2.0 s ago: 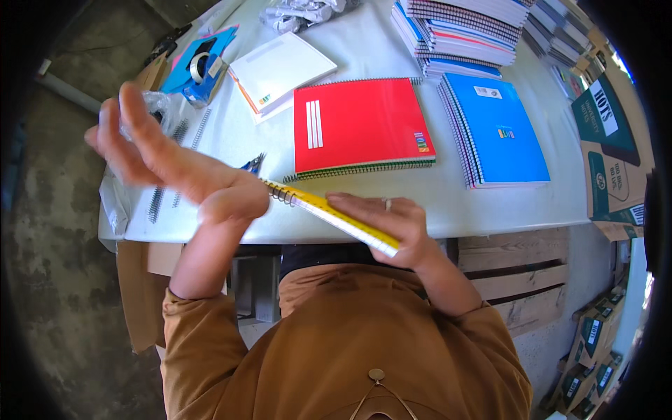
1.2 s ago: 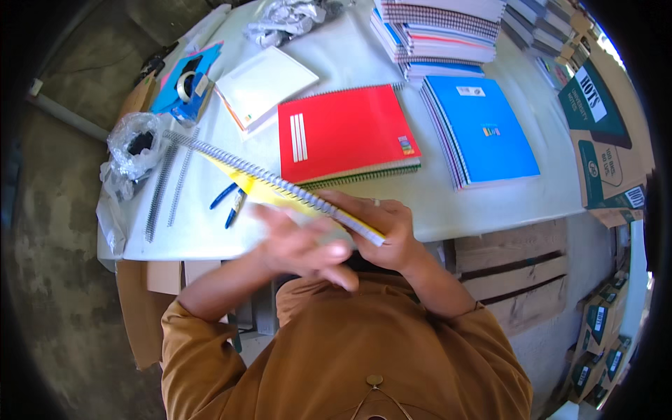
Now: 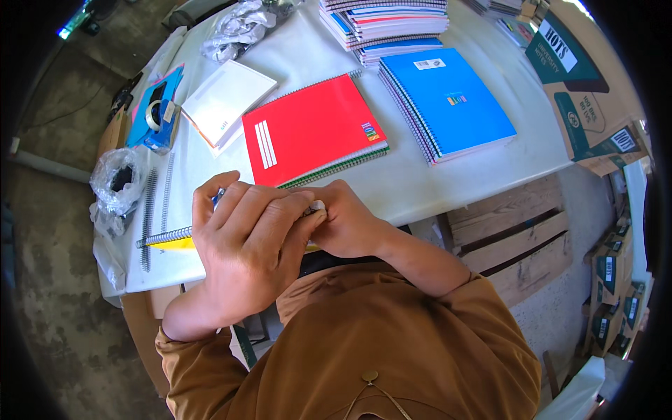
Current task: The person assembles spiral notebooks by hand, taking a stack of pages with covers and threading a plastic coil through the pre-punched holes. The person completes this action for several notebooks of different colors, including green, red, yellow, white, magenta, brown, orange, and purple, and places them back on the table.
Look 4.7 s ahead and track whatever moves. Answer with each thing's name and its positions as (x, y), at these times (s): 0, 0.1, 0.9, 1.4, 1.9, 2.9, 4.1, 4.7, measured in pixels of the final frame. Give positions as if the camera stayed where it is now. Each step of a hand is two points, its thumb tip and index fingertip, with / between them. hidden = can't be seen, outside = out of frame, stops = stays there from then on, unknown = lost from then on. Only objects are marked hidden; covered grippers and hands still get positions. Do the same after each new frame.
yellow notebook: (184, 243) (180, 259) (235, 228) (297, 123) (229, 172) (156, 83) (305, 126) (289, 133)
red notebook: (313, 129) (313, 129) (313, 129) (313, 129) (309, 107) (312, 132) hidden hidden
white notebook: (228, 100) (228, 100) (228, 100) (228, 100) (228, 100) (228, 100) (228, 100) (192, 97)
spiral binding coil: (184, 233) (176, 242) (218, 189) (317, 160) (118, 208) (56, 134) (287, 175) (287, 175)
left hand: (305, 213)/(304, 200) (294, 205)/(289, 193) (152, 222)/(129, 190) (283, 176)/(279, 162) (150, 252)/(146, 251) (101, 173)/(92, 174) (277, 197)/(256, 170) (180, 131)/(178, 121)
right hand: (289, 227)/(273, 210) (282, 221)/(267, 200) (242, 197)/(224, 171) (365, 151)/(355, 140) (326, 46)/(339, 49) (391, 113)/(368, 111) (378, 115)/(382, 108) (361, 134)/(358, 128)

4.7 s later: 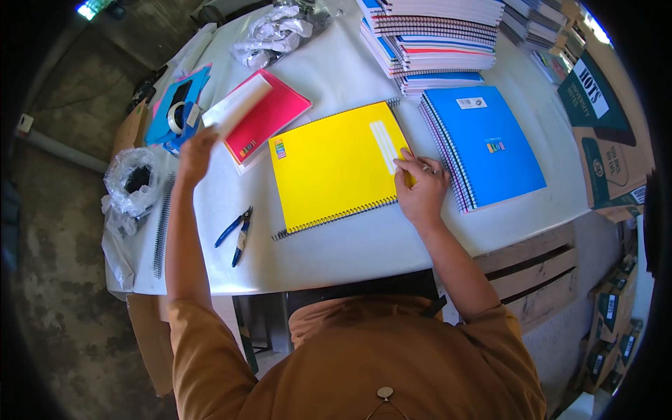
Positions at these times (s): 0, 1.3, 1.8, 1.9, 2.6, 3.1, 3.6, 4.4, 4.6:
white notebook: (233, 107) (255, 273) (283, 249) (280, 252) (267, 270) (281, 267) (279, 282) (274, 292) (263, 298)
spiral binding coil: hidden (193, 183) (172, 216) (182, 224) (183, 242) (198, 241) (201, 241) (206, 249) (198, 234)
left hand: (213, 136)/(212, 125) (195, 200)/(188, 200) (182, 232)/(189, 218) (191, 232)/(203, 234) (194, 236)/(186, 227) (209, 238)/(198, 222) (212, 249)/(213, 222) (216, 250)/(206, 233) (244, 226)/(194, 185)
right hand: (401, 171)/(399, 164) (374, 229)/(367, 211) (388, 219)/(388, 198) unknown

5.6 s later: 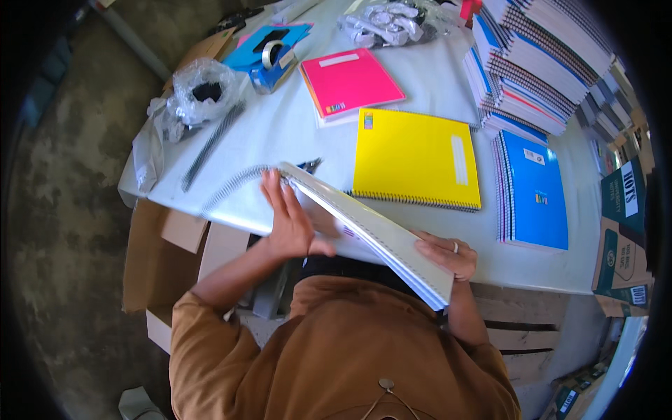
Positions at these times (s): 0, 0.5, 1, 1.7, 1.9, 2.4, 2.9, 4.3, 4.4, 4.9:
white notebook: (362, 229) (369, 224) (374, 233) (384, 226) (386, 221) (383, 235) (388, 231) (388, 245) (394, 224) (392, 217)
spiral binding coil: (247, 175) (255, 157) (250, 157) (255, 152) (249, 144) (273, 163) (266, 155) (335, 202) (323, 147) (310, 129)
left hand: (326, 240)/(279, 186) (295, 144)/(270, 114) (335, 244)/(305, 177) (336, 227)/(304, 159) (333, 156)/(309, 156) (348, 248)/(288, 198) (361, 274)/(336, 200) (377, 234)/(313, 168) (393, 272)/(373, 176) (404, 142)/(380, 150)
right hand: (417, 258)/(416, 242) (417, 253)/(421, 231) (414, 261)/(415, 242) (430, 245)/(431, 230) (445, 238)/(445, 218) (419, 258)/(423, 239) (420, 256)/(426, 234) (411, 264)/(414, 239) (426, 247)/(430, 222) (435, 230)/(432, 214)

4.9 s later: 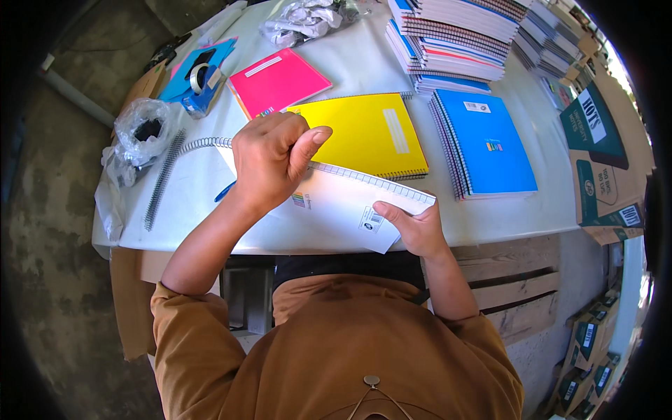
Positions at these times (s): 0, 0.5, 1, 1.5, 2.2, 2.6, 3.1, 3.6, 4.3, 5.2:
white notebook: (331, 205) (326, 218) (325, 212) (330, 205) (289, 191) (298, 186) (278, 169) (301, 79) (365, 138) (351, 131)
spiral binding coil: (223, 143) (269, 193) (263, 162) (243, 162) (273, 157) (284, 171) (279, 161) (362, 17) (359, 96) (351, 95)
left hand: (316, 128)/(297, 143) (340, 257)/(306, 216) (323, 249)/(290, 210) (345, 195)/(311, 174) (366, 280)/(362, 218) (325, 281)/(328, 183) (375, 210)/(392, 192) (243, 158)/(216, 142) (304, 161)/(297, 162) (272, 114)/(267, 105)
right hand: (378, 207)/(372, 190) (362, 231)/(352, 211) (354, 240)/(349, 209) (348, 228)/(342, 190) (354, 227)/(348, 197) (351, 220)/(345, 189) (358, 216)/(349, 198) (419, 123)/(410, 91) (442, 133)/(420, 133) (420, 136)/(421, 137)

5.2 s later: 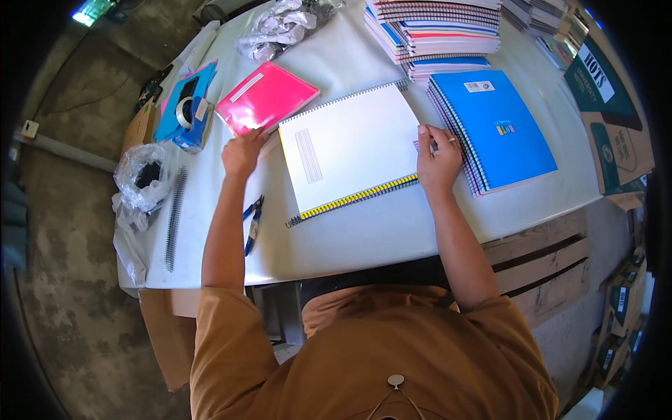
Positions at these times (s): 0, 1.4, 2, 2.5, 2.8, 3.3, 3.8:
magenta notebook: (266, 100) (320, 235) (315, 219) (318, 211) (320, 212) (330, 216) (323, 223)
spiral binding coil: hidden hidden (194, 200) (205, 212) (208, 207) (196, 227) (210, 219)
left hand: (264, 136)/(257, 127) (272, 248)/(269, 237) (194, 192)/(191, 194) (195, 219)/(210, 222) (204, 214)/(211, 217) (211, 228)/(202, 216) (206, 219)/(203, 200)
right hand: (422, 130)/(422, 131) (369, 232)/(360, 214) (383, 213)/(374, 191) (386, 203)/(375, 182) (391, 205)/(377, 187) (397, 209)/(392, 192) (395, 223)/(377, 199)

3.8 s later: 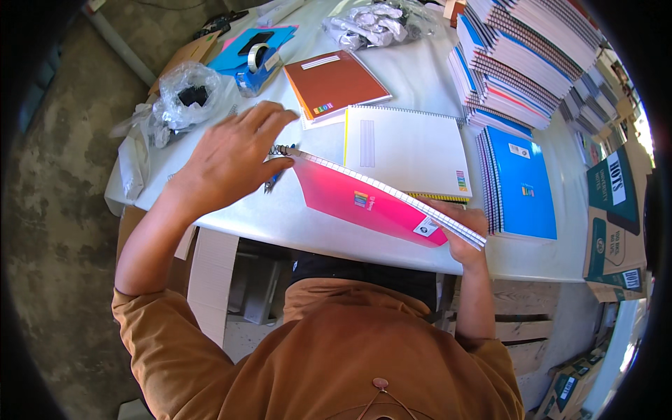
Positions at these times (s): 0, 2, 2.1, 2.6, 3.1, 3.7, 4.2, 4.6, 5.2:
magenta notebook: (373, 202) (376, 227) (380, 229) (376, 220) (377, 214) (383, 230) (377, 214) (383, 227) (374, 211)
spiral binding coil: (278, 151) (235, 142) (243, 161) (255, 140) (333, 160) (314, 176) (339, 174) (320, 176) (351, 180)
left hand: (273, 149)/(281, 130) (331, 225)/(299, 156) (314, 254)/(306, 186) (333, 207)/(274, 137) (351, 135)/(292, 68) (357, 240)/(337, 212) (382, 295)/(398, 239) (389, 291)/(407, 236) (388, 319)/(433, 272)
right hand: (435, 224)/(426, 200) (415, 254)/(413, 231) (416, 254)/(415, 232) (415, 245)/(416, 218) (419, 240)/(418, 216) (409, 253)/(410, 229) (415, 252)/(422, 222) (399, 249)/(406, 219) (394, 243)/(401, 212)

